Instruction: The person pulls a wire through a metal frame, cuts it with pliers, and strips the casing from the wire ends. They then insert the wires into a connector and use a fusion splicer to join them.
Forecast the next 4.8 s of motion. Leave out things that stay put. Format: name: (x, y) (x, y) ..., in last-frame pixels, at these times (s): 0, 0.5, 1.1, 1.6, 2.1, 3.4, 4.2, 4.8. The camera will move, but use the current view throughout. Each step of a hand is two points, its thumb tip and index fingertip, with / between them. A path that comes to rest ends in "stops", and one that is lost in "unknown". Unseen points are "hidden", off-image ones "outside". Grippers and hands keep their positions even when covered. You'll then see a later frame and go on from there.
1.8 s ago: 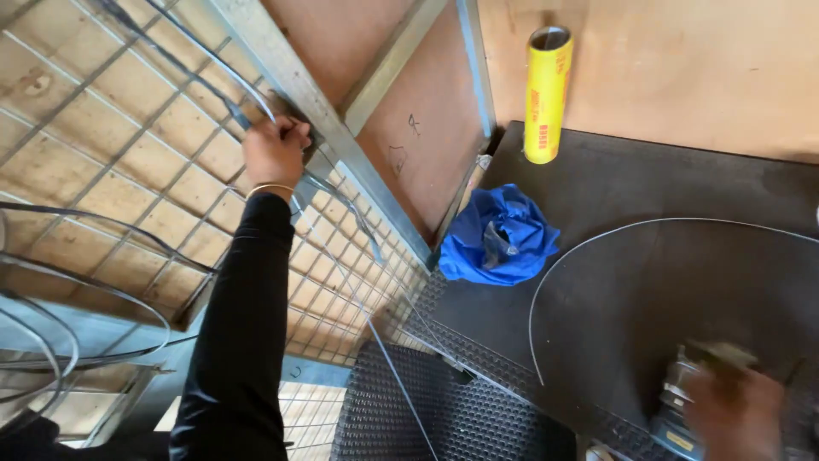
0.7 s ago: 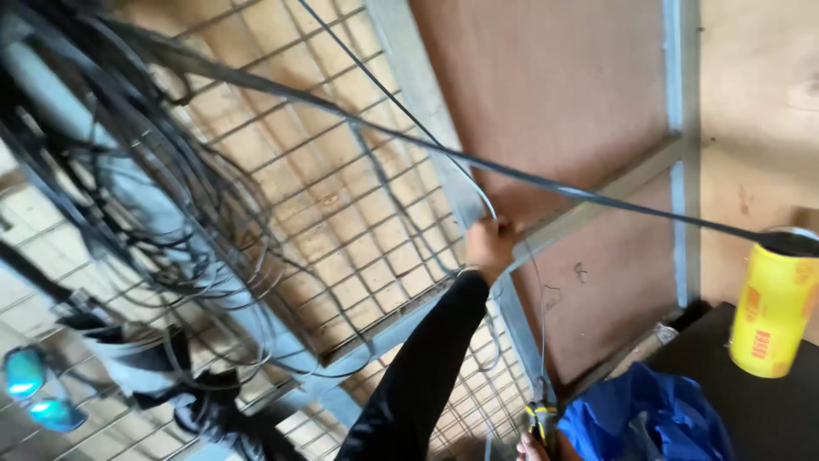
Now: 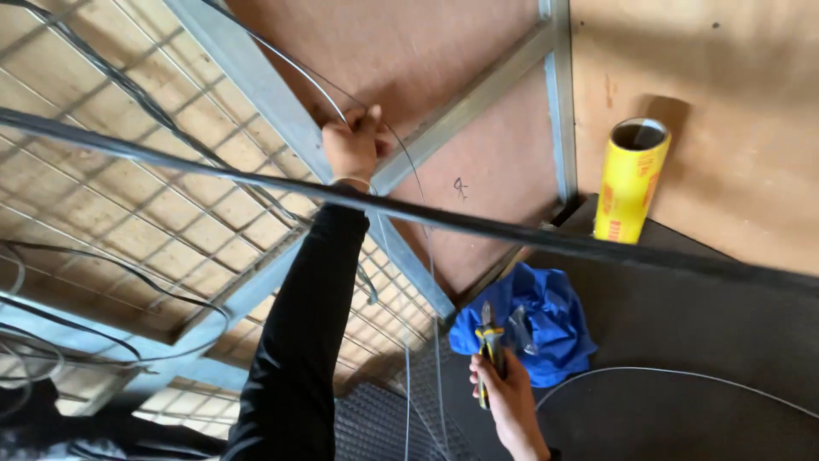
yellow and black cutting pliers: (489, 346) (503, 301) (493, 181) (495, 198) (501, 205) hidden hidden hidden
long thin grey cable: (348, 128) (415, 122) (429, 142) (424, 143) (420, 146) (399, 108) (366, 47) (357, 53)
thin dark support wire: (407, 154) (472, 124) (471, 119) (476, 127) (475, 130) (452, 98) (447, 27) (441, 43)
left hand: (379, 102)/(380, 117) (426, 70)/(428, 76) (433, 82)/(437, 86) (428, 86)/(432, 92) (423, 89)/(426, 95) (422, 84)/(422, 82) (357, 6)/(365, 14) (344, 11)/(348, 24)
right hand: (477, 355)/(477, 359) (491, 313)/(492, 321) (487, 181)/(480, 192) (495, 200)/(485, 213) (496, 205)/(492, 217) (492, 123)/(486, 119) (499, 27)/(494, 23) (506, 42)/(503, 42)

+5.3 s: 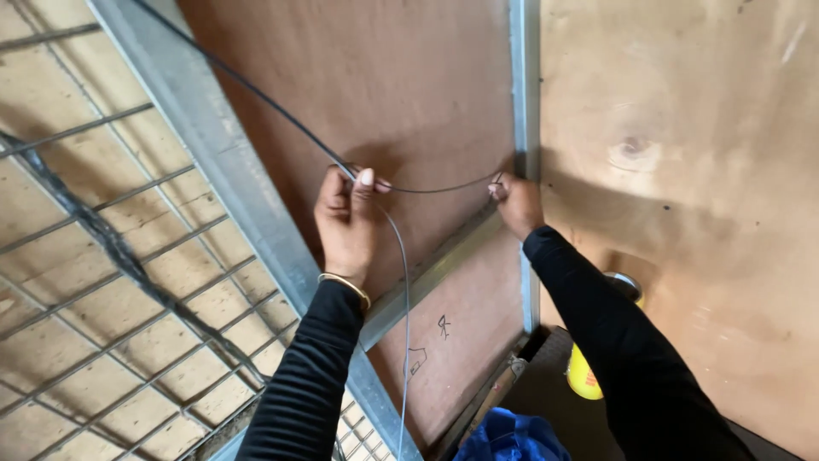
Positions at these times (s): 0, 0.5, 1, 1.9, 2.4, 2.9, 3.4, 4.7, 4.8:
long thin grey cable: (381, 209) (385, 208) (368, 213) (282, 415) outside outside outside outside outside
thin dark support wire: (445, 190) (448, 192) (456, 200) (325, 404) (309, 459) (333, 388) (321, 424) (336, 377) (331, 375)
left hand: (373, 174)/(375, 183) (376, 172)/(377, 182) (354, 180)/(357, 187) (277, 332)/(279, 339) (242, 400)/(245, 412) (285, 398)/(282, 401) (249, 426)/(246, 431) (255, 351)/(257, 348) (242, 348)/(246, 351)
right hand: (493, 184)/(493, 185) (493, 192)/(495, 192) (534, 185)/(526, 171) (353, 420)/(353, 403) outside (372, 364)/(360, 364) (361, 379)/(340, 379) (378, 414)/(378, 405) (373, 410)/(375, 410)

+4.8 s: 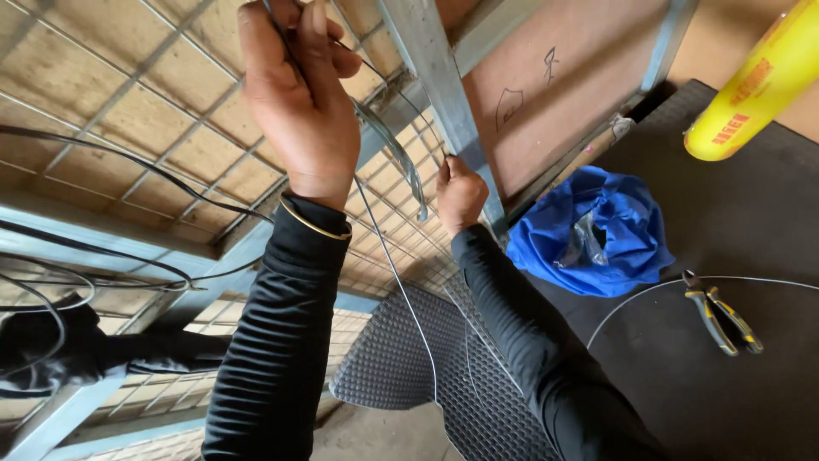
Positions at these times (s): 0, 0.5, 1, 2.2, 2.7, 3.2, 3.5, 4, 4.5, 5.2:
long thin grey cable: (358, 184) (318, 158) (315, 156) (434, 225) (386, 183) (440, 268) (455, 278) (384, 167) (380, 160) (294, 76)
thin dark support wire: (412, 105) (400, 86) (394, 121) (399, 105) (379, 124) (340, 92) (381, 116) (400, 114) (391, 112) (369, 106)
left hand: (302, 14)/(308, 22) outside/(269, 15) outside/(275, 5) (453, 156)/(447, 140) (433, 147)/(416, 138) (446, 152)/(427, 134) (446, 138)/(435, 124) (433, 147)/(433, 114) (434, 140)/(426, 134) (438, 155)/(427, 153)
right hand: (445, 162)/(447, 162) (423, 158)/(430, 158) (427, 175)/(439, 167) (457, 162)/(456, 163) (435, 143)/(445, 150) (438, 176)/(436, 172) (425, 186)/(434, 168) (442, 168)/(451, 133) (440, 175)/(444, 135) (430, 177)/(433, 155)

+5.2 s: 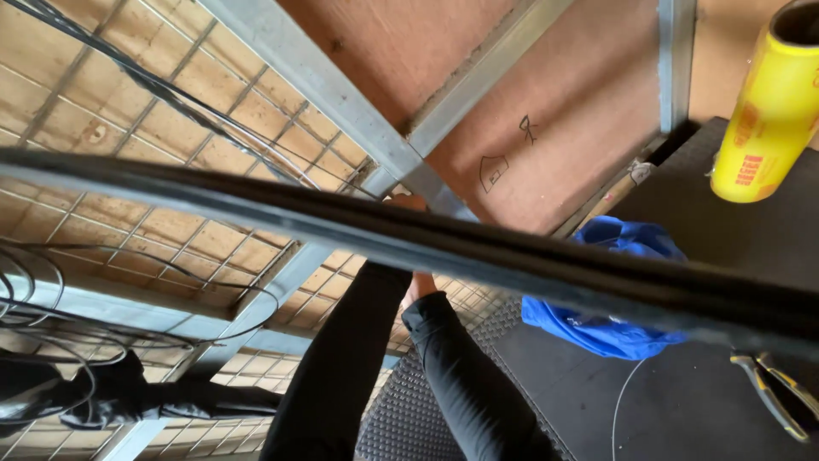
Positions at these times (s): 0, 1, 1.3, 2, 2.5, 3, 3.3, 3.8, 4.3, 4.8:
yellow and black cutting pliers: (772, 382) (772, 382) (772, 382) (689, 384) (558, 355) (399, 252) (399, 251) (458, 264) outside (688, 429)
long thin grey cable: (294, 173) (406, 321) (367, 269) (364, 242) (364, 242) (364, 242) (364, 242) (364, 242) (466, 332) (521, 332)
thin dark support wire: (358, 190) (361, 211) (362, 218) (384, 211) (399, 206) (389, 208) (398, 204) hidden hidden hidden
left hand: (422, 225)/(413, 224) (408, 228)/(405, 233) (409, 228)/(408, 231) (393, 210)/(374, 191) (413, 234)/(409, 224) (405, 235)/(406, 237) (415, 237)/(414, 237) (437, 295)/(435, 300) (478, 352)/(454, 321) (529, 299)/(540, 296)
right hand: (415, 245)/(414, 226) (425, 233)/(427, 228) (416, 235)/(415, 226) (635, 383)/(648, 392) (563, 342)/(574, 323) (435, 253)/(446, 248) (439, 254)/(450, 245) (488, 265)/(494, 260) (716, 457)/(759, 458) (674, 404)/(718, 392)

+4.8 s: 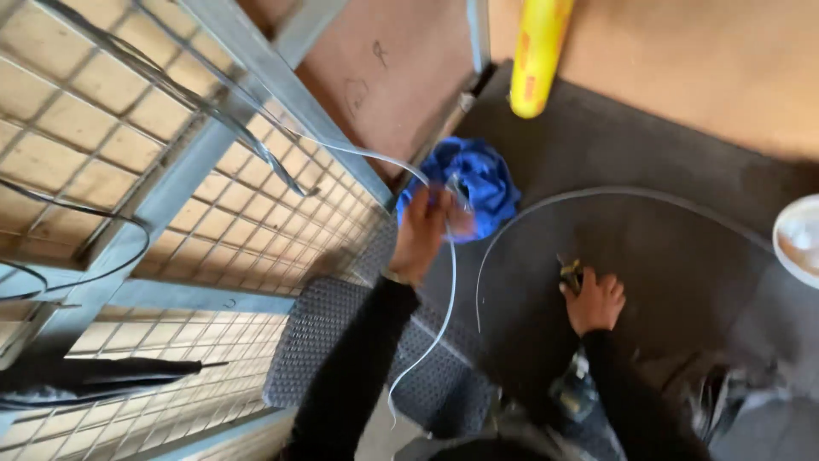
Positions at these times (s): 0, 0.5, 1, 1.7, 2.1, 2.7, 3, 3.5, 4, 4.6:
yellow and black cutting pliers: (572, 277) (717, 346) (717, 346) (717, 346) (717, 346) (717, 346) (667, 310) (644, 310) (615, 311) (633, 317)
long thin grey cable: (442, 211) (614, 327) (552, 333) (604, 208) (601, 213) (588, 239) (592, 231) (602, 225) (603, 233) (547, 111)
left hand: (445, 187)/(453, 186) (630, 157)/(648, 143) (480, 423)/(488, 436) (585, 276)/(589, 292) (578, 259)/(583, 262) (557, 293)/(555, 287) (544, 285)/(544, 287) (556, 281)/(551, 290) (561, 280)/(557, 290) (647, 79)/(649, 88)
right hand: (562, 280)/(589, 262) (560, 429)/(541, 422) (592, 195)/(578, 184) (676, 44)/(703, 37) (606, 311)/(591, 300) (581, 319)/(577, 311) (601, 330)/(613, 317) (571, 327)/(585, 320) (576, 320)/(589, 319) (613, 331)/(624, 319)

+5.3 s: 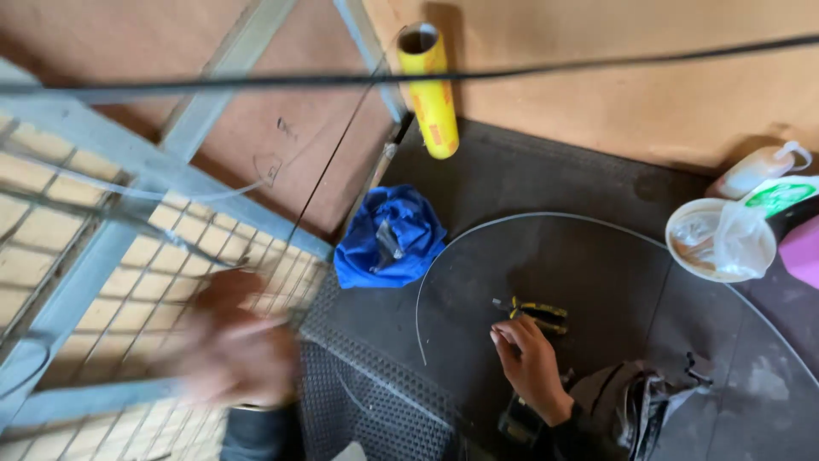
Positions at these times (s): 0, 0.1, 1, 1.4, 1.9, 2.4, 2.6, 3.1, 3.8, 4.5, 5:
long thin grey cable: (339, 147) (319, 118) (420, 367) (426, 390) (447, 404) (448, 410) (445, 404) (442, 393) (425, 414) (411, 416) (428, 391)
left hand: (298, 289)/(312, 271) (378, 330)/(398, 316) outside/(470, 456) outside outside outside outside outside outside outside outside
right hand: (494, 336)/(496, 330) (480, 345)/(480, 335) outside/(485, 459) outside outside outside outside outside outside outside (462, 458)/(463, 456)

